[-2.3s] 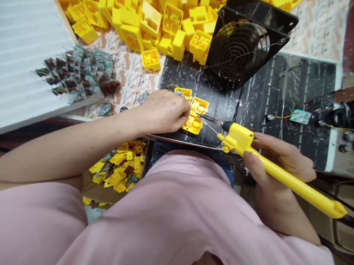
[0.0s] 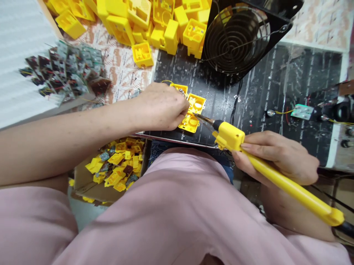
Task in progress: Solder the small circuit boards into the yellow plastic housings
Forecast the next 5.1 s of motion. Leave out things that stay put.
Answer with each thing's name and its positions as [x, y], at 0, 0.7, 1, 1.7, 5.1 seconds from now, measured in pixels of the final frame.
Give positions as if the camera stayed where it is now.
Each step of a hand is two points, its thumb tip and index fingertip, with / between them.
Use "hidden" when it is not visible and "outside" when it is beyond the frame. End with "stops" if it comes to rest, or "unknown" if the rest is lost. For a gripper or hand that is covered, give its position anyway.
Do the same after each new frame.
yellow soldering gun: [254, 160] [254, 166] [247, 167] [246, 169] [325, 140]
right hand: [230, 152]/[237, 152] [230, 159]/[239, 148] [224, 160]/[231, 165] [222, 160]/[230, 164] [306, 133]/[338, 119]

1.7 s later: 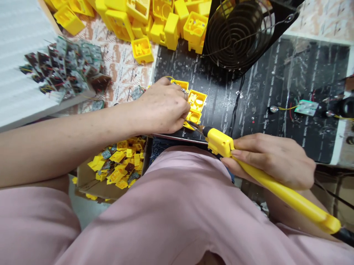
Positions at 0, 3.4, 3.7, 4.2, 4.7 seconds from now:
yellow soldering gun: [248, 166] [330, 135] [308, 137] [198, 109] [216, 116]
yellow plastic housing: hidden hidden [184, 113] [181, 116] [193, 129]
yellow plastic housing: hidden hidden [168, 112] [159, 117] [176, 116]
right hand: [224, 157]/[232, 161] [310, 128]/[345, 114] [269, 139]/[316, 115] [179, 124]/[183, 110] [195, 131]/[195, 117]

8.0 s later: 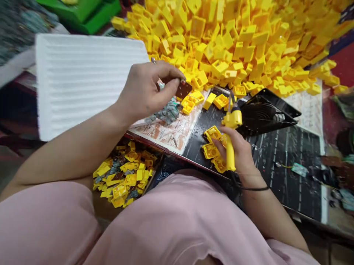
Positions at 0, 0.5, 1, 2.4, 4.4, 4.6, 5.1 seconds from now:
yellow soldering gun: [231, 132] [230, 133] [289, 169] [269, 173] hidden [271, 168] [268, 168]
small wired circuit board: [183, 90] [183, 138] hidden hidden [197, 140] stops
left hand: [176, 86]/[183, 85] [183, 135]/[182, 133] [189, 132]/[187, 135] [205, 135]/[202, 136] [198, 127]/[192, 130] [198, 129]/[197, 130] [196, 127]/[195, 128]
right hand: [213, 141]/[216, 132] [211, 138]/[214, 132] [283, 174]/[307, 152] [249, 167]/[261, 158] unknown

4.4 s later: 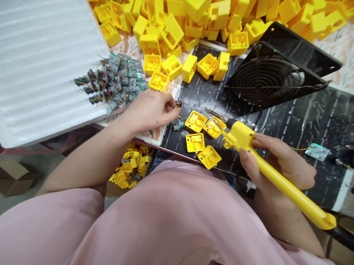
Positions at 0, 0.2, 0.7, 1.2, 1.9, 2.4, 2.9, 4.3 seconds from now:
yellow soldering gun: hidden [262, 162] [258, 162] [251, 159] hidden hidden hidden [261, 167]
small wired circuit board: [178, 124] [176, 124] [174, 124] [175, 128] [178, 131] [180, 133] hidden hidden
left hand: [176, 109]/[171, 113] [175, 111]/[177, 111] [172, 109]/[173, 110] [168, 112]/[170, 113] [177, 121]/[181, 124] [183, 123]/[185, 125] [184, 120]/[182, 126] [189, 122]/[189, 121]

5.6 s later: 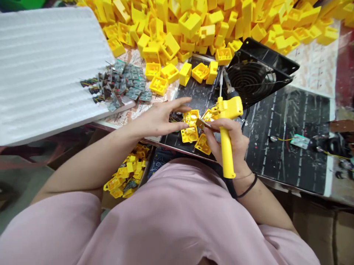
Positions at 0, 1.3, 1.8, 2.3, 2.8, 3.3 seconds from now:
yellow soldering gun: [226, 125] hidden [260, 162] [255, 163] [268, 162] [264, 161]
left hand: [190, 126]/[196, 101] [197, 118]/[195, 121] [199, 116]/[195, 119] [200, 116]/[195, 119] [200, 116]/[194, 120] [199, 117]/[198, 120]

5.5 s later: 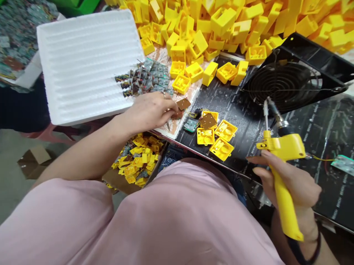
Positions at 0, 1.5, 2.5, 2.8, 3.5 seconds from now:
yellow soldering gun: [282, 169] [223, 137] [245, 170] [255, 184] [261, 185]
left hand: [169, 109]/[174, 111] [186, 134]/[187, 137] [194, 129]/[192, 134] stops
right hand: [253, 165]/[255, 155] [204, 146]/[202, 136] unknown

